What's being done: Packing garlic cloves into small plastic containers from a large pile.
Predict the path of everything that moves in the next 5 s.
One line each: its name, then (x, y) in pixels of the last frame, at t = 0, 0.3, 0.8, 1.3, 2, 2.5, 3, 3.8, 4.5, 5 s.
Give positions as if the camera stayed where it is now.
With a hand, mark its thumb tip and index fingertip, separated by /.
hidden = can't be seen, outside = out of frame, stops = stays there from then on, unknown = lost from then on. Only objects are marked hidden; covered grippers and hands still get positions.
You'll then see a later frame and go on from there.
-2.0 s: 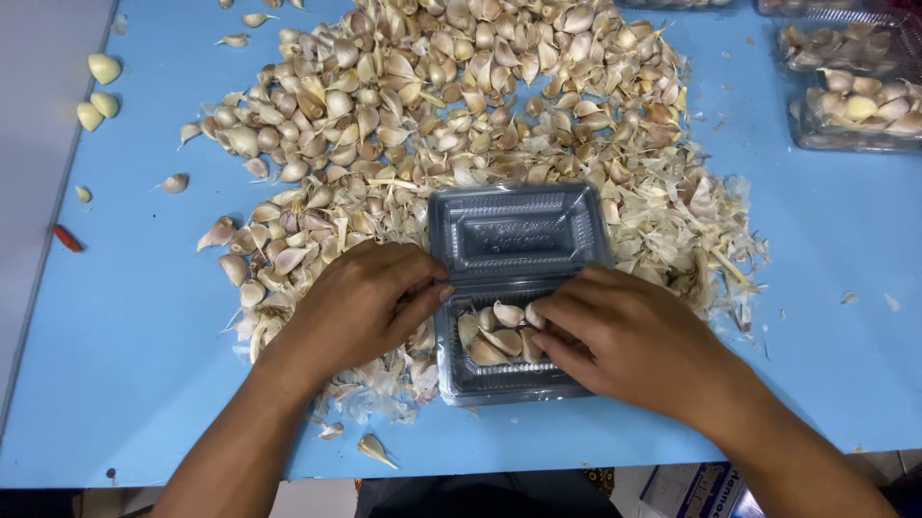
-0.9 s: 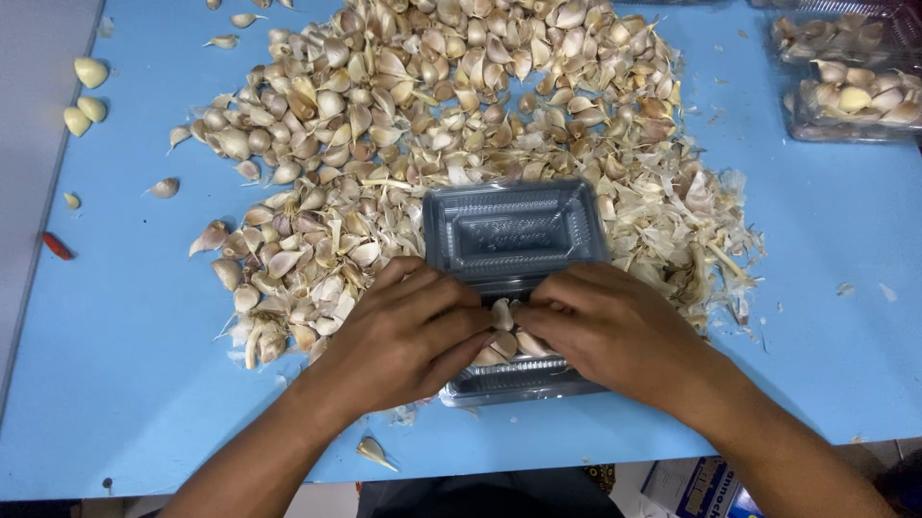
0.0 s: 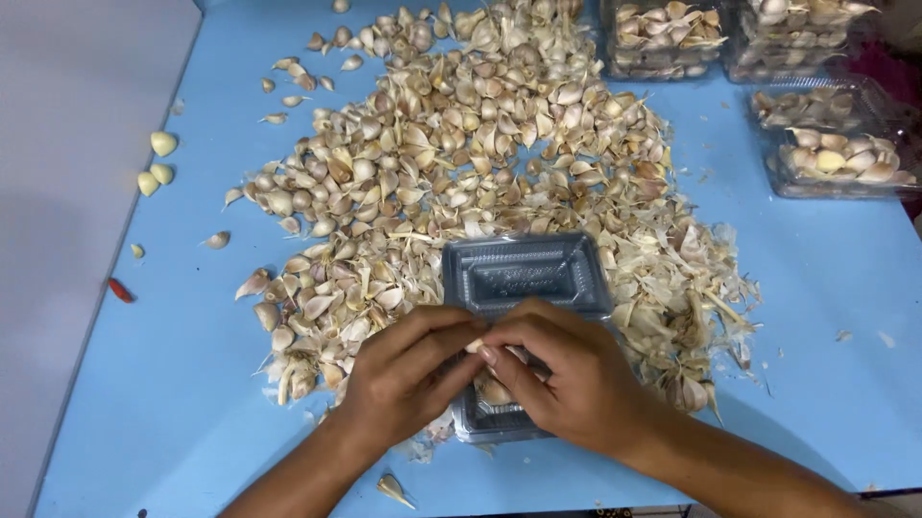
yellowish garlic clove: (475, 345) (407, 271) (372, 237) (366, 235) (373, 238) (357, 232) (362, 232) (369, 234) (400, 252) (479, 318)
left hand: (484, 354)/(482, 332) (414, 287)/(408, 256) (380, 250)/(364, 230) (378, 246)/(362, 225) (386, 247)/(375, 224) (360, 251)/(351, 220) (363, 243)/(347, 211) (365, 240)/(358, 215) (402, 266)/(398, 239) (474, 341)/(476, 308)
right hand: (491, 354)/(488, 346) (447, 301)/(438, 278) (392, 246)/(385, 244) (395, 231)/(395, 248) (395, 227)/(403, 239) (414, 241)/(417, 249) (393, 248)/(381, 241) (397, 242)/(408, 257) (443, 277)/(431, 239) (502, 316)/(501, 327)

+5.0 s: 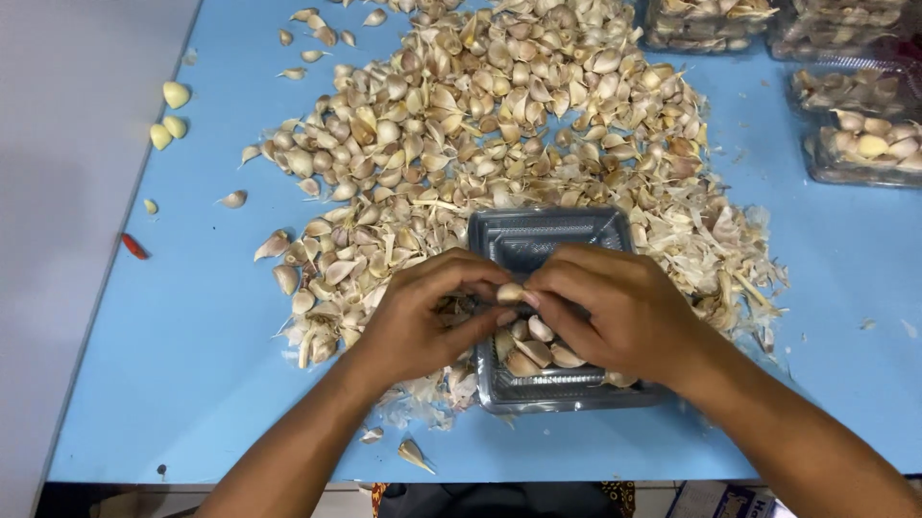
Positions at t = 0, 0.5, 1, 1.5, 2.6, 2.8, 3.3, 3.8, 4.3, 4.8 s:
yellowish garlic clove: (510, 294) (575, 324) (575, 324) (575, 324) (575, 324) (575, 324) (575, 324) (575, 324) (575, 324) hidden
small handful of garlic cloves: hidden hidden hidden hidden (584, 141) (582, 141) (578, 140) (616, 115) (595, 286) (591, 326)
left hand: (502, 317)/(508, 284) (491, 308)/(491, 292) (449, 269)/(451, 251) (447, 260)/(453, 250) (441, 263)/(445, 244) (441, 263)/(447, 245) (440, 263)/(446, 245) (441, 264)/(447, 247) (446, 267)/(446, 241) (451, 270)/(451, 247)
right hand: (536, 293)/(533, 304) (599, 323)/(591, 309) (614, 195)/(613, 182) (592, 129)/(582, 111) (593, 161)/(570, 133) (594, 159)/(573, 139) (592, 158)/(579, 144) (612, 136)/(603, 118) (590, 313)/(577, 302) (599, 353)/(581, 326)

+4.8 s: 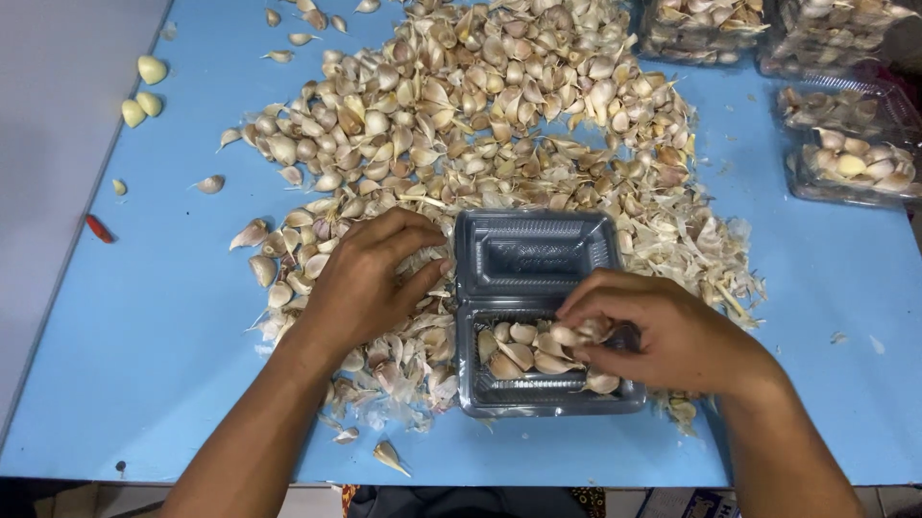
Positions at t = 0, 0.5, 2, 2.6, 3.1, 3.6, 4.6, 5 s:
left hand: (441, 270)/(442, 246) (442, 272)/(443, 247) (454, 279)/(453, 257) (456, 283)/(458, 261) (457, 284)/(459, 264) (456, 283)/(458, 261) (499, 385)/(499, 356) (499, 386)/(496, 355)
right hand: (585, 360)/(568, 333) (557, 348)/(551, 334) (693, 264)/(674, 231) (547, 369)/(533, 346) (531, 374)/(514, 350) (560, 336)/(544, 316) (656, 140)/(681, 85) (650, 126)/(658, 84)

